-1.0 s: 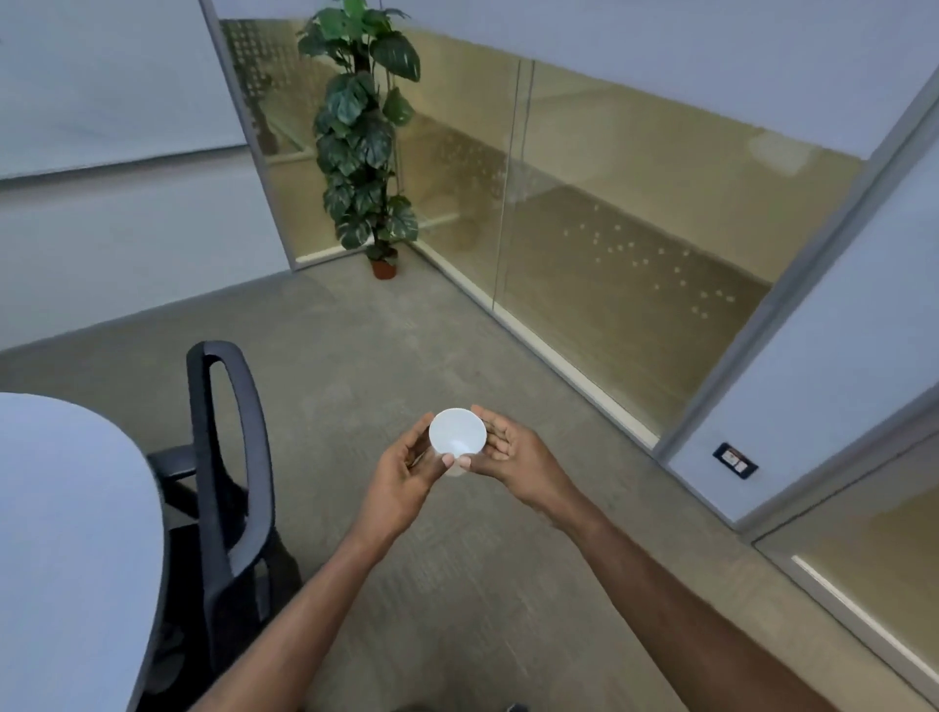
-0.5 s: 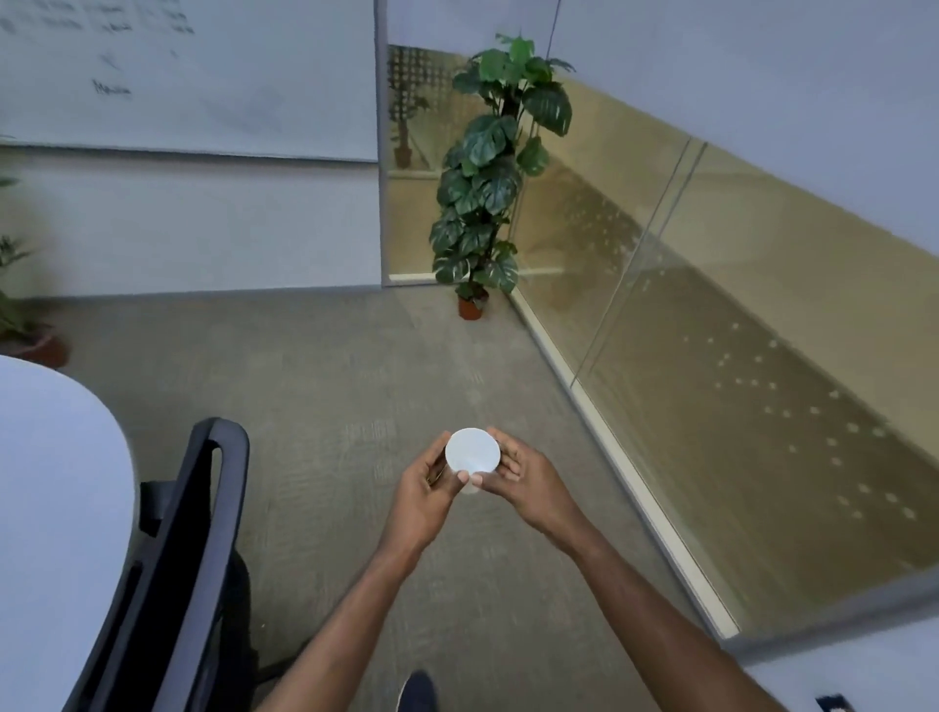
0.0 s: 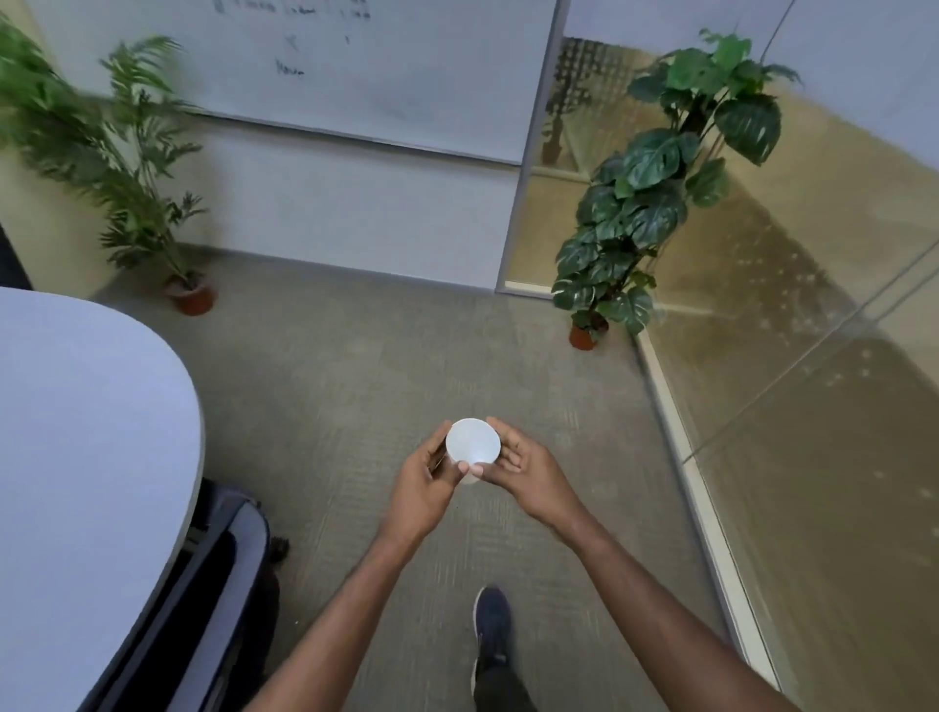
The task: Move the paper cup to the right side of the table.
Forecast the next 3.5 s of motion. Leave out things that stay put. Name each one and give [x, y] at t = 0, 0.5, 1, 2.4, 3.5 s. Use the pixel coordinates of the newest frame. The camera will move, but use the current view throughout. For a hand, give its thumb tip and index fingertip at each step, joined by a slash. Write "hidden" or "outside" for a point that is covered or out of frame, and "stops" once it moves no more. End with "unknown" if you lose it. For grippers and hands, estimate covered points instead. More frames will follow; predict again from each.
white paper cup: [472, 445] [415, 312] [319, 240] outside outside
left hand: [468, 456]/[451, 422] [415, 325]/[396, 305] [317, 249]/[302, 222] outside outside
right hand: [472, 472]/[480, 428] [425, 329]/[419, 300] [329, 252]/[317, 230] outside outside

